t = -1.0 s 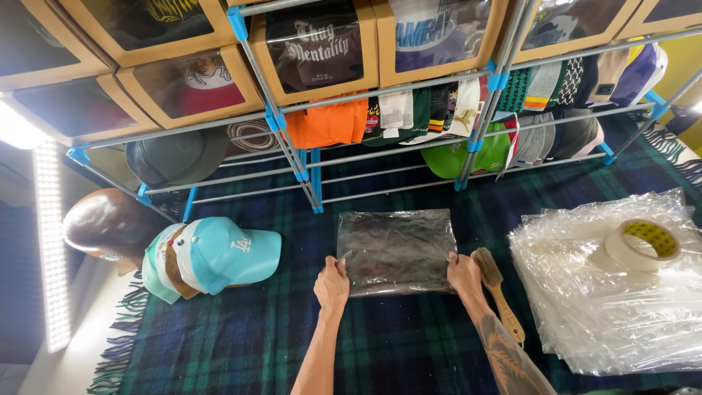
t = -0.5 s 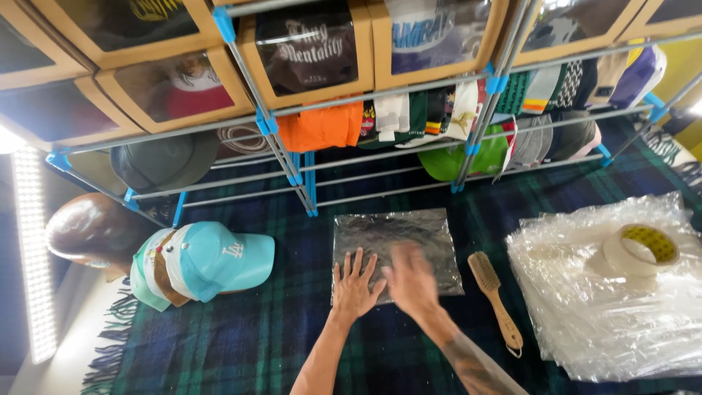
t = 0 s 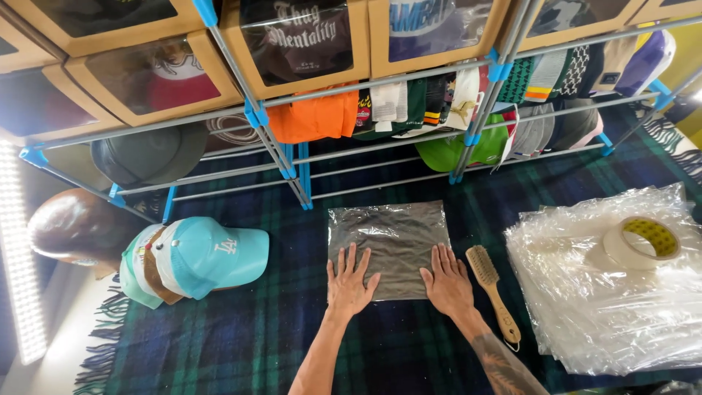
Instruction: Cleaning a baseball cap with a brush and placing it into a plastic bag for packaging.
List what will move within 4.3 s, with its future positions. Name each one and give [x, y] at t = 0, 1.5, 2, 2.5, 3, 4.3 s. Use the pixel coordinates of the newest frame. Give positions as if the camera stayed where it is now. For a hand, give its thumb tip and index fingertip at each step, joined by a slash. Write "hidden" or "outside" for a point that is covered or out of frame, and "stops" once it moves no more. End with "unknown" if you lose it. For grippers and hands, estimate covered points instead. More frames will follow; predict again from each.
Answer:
clear plastic bag: [389, 250] [391, 252] [388, 256] [382, 292] [413, 233] [628, 279]
roll of clear packing tape: [643, 242] [643, 242] [643, 242] [643, 242] [643, 242] [683, 231]
left hand: [379, 275]/[369, 250] [361, 240]/[353, 220] [351, 276]/[331, 258] [340, 317]/[333, 315] [370, 251]/[371, 252] [594, 271]/[587, 266]
right hand: [420, 269]/[433, 248] [411, 221]/[423, 203] [412, 274]/[425, 251] [434, 286]/[450, 273] [510, 231]/[513, 228] [675, 251]/[673, 245]

